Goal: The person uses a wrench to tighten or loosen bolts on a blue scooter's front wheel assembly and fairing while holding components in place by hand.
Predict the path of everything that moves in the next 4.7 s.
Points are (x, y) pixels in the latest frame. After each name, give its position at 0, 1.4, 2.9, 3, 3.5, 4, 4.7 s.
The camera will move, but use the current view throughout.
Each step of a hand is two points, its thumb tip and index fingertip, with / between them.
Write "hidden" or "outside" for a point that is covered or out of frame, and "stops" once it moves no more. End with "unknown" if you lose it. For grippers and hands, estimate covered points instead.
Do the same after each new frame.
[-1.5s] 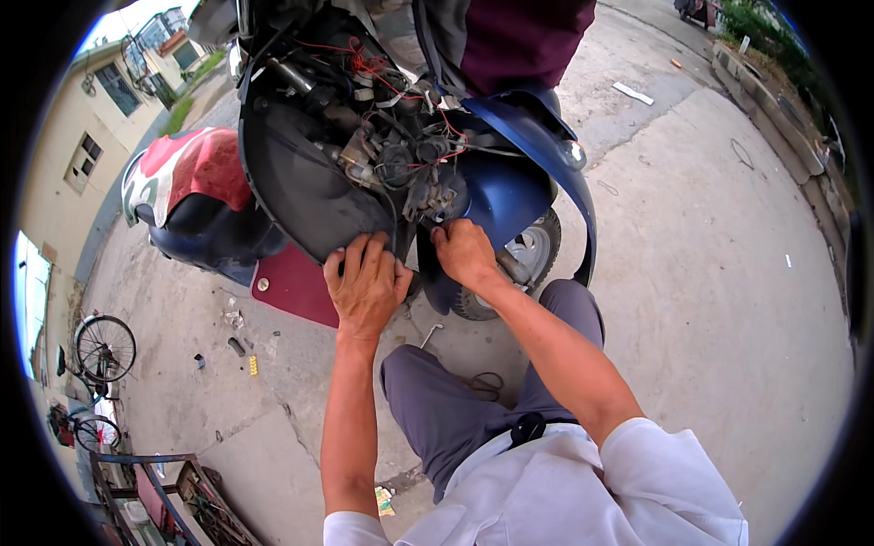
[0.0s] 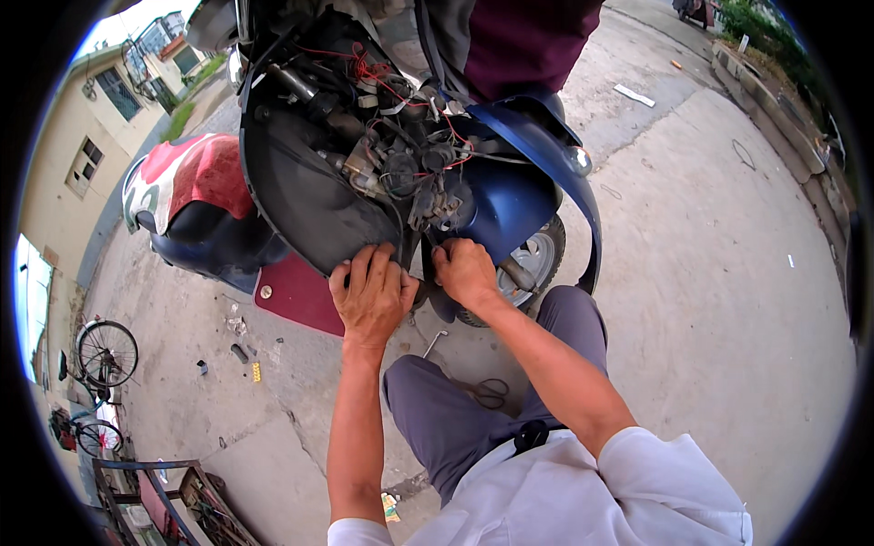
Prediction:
silver open-end wrench: (434, 246) hidden hidden hidden (424, 258) (419, 257) (413, 256)
right hand: (436, 252)/(439, 259) (403, 249)/(411, 256) (401, 256)/(413, 264) (401, 250)/(411, 260) (423, 260)/(428, 270) (423, 250)/(434, 260) (402, 264)/(410, 271)

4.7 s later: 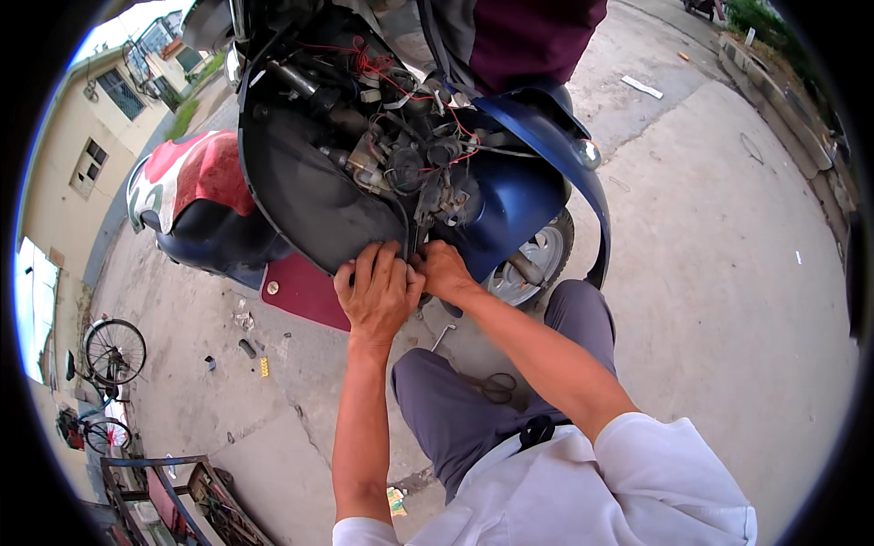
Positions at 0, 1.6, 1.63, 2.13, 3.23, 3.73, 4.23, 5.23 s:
right hand: (409, 260)/(418, 267) (407, 255)/(413, 270) (407, 257)/(414, 266) (423, 257)/(427, 266) (427, 245)/(437, 254) (406, 250)/(414, 255) (417, 252)/(424, 258) (422, 247)/(430, 263)

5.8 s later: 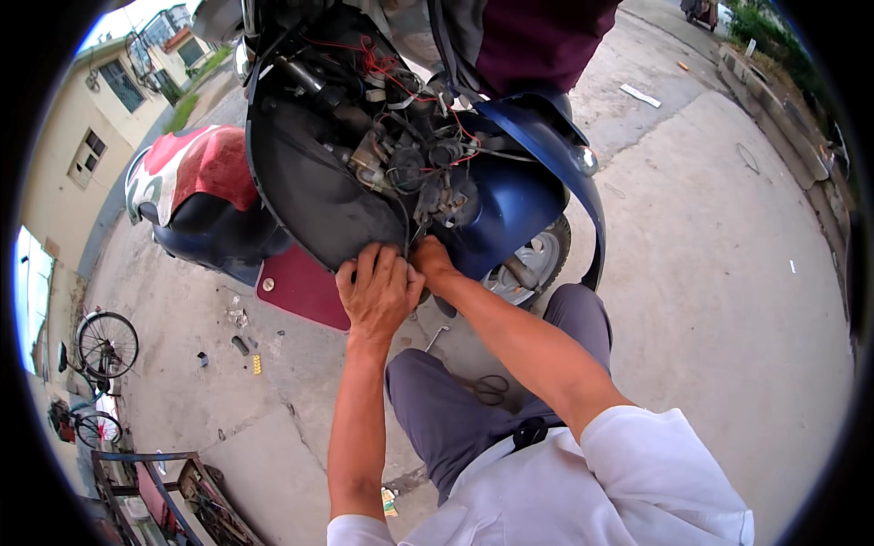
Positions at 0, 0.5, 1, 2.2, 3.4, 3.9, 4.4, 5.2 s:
right hand: (395, 251)/(412, 259) (430, 253)/(434, 260) (436, 242)/(445, 249) (405, 250)/(411, 262) (394, 258)/(406, 268) (430, 245)/(434, 255) (422, 245)/(430, 253) (418, 253)/(427, 267)

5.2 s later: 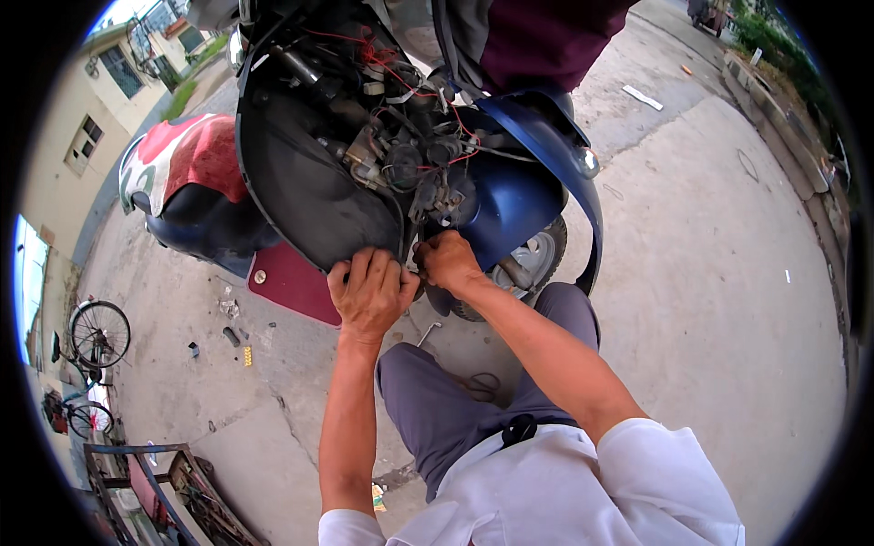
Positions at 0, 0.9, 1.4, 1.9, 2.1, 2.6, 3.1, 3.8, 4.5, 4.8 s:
right hand: (412, 246)/(421, 260) (398, 245)/(409, 260) (390, 248)/(403, 257) (394, 252)/(404, 259) (416, 255)/(421, 264) (402, 249)/(412, 256) (392, 250)/(404, 258) (410, 247)/(417, 257) (426, 242)/(435, 250) (423, 246)/(423, 254)

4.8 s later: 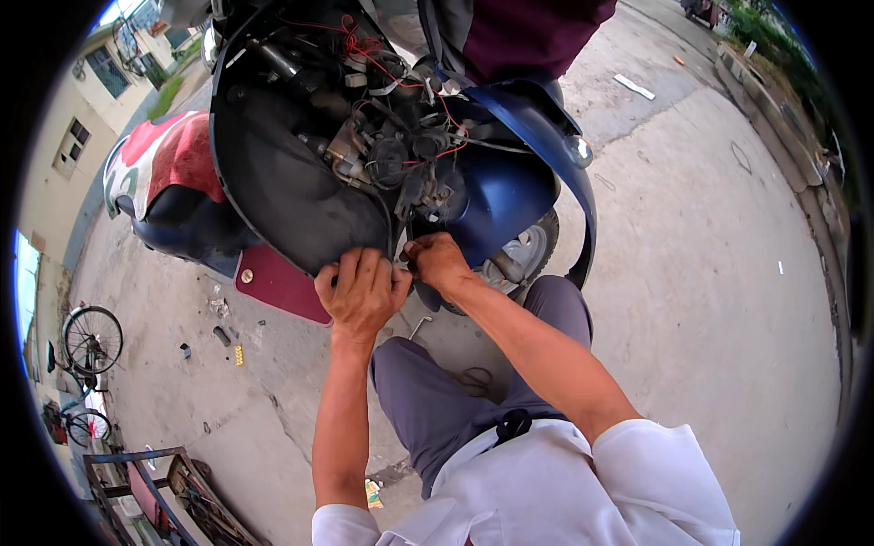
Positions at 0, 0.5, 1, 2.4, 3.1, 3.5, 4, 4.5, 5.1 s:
silver open-end wrench: (408, 235) (404, 237) (396, 246) hidden (404, 241) (403, 245) (401, 250) (400, 254) (403, 256)
right hand: (409, 244)/(410, 251) (394, 246)/(396, 265) (387, 247)/(391, 266) (374, 249)/(385, 259) (398, 255)/(405, 263) (412, 235)/(420, 240) (408, 234)/(419, 245) (407, 234)/(402, 247) (404, 235)/(403, 255)

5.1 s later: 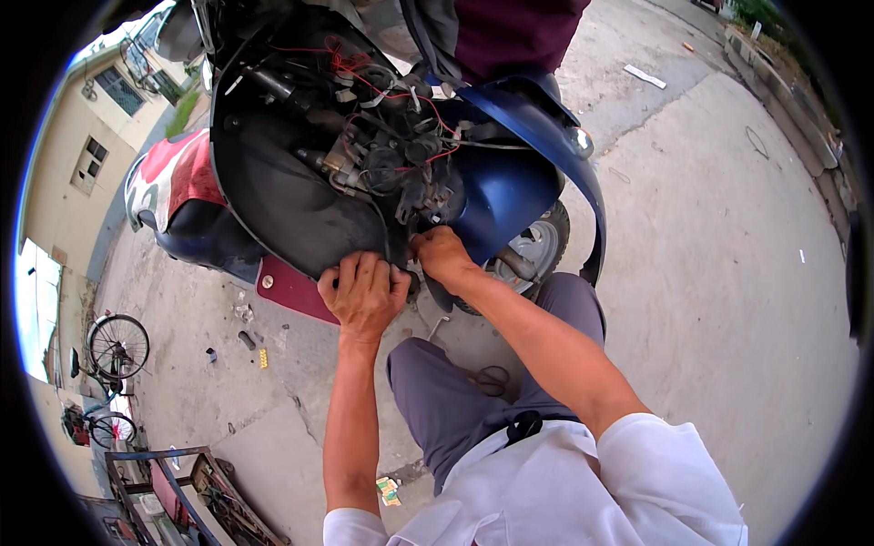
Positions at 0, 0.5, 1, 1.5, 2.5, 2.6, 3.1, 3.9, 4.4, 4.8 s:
silver open-end wrench: (413, 256) (415, 258) (411, 266) (405, 264) (413, 260) (454, 268) (497, 210) hidden hidden hidden
right hand: (412, 236)/(413, 255) (412, 249)/(408, 266) (399, 252)/(403, 262) (396, 247)/(399, 259) (415, 279)/(424, 286) (462, 282)/(461, 289) (518, 216)/(518, 217) (475, 181)/(474, 180) (477, 187)/(473, 183) (476, 179)/(477, 174)

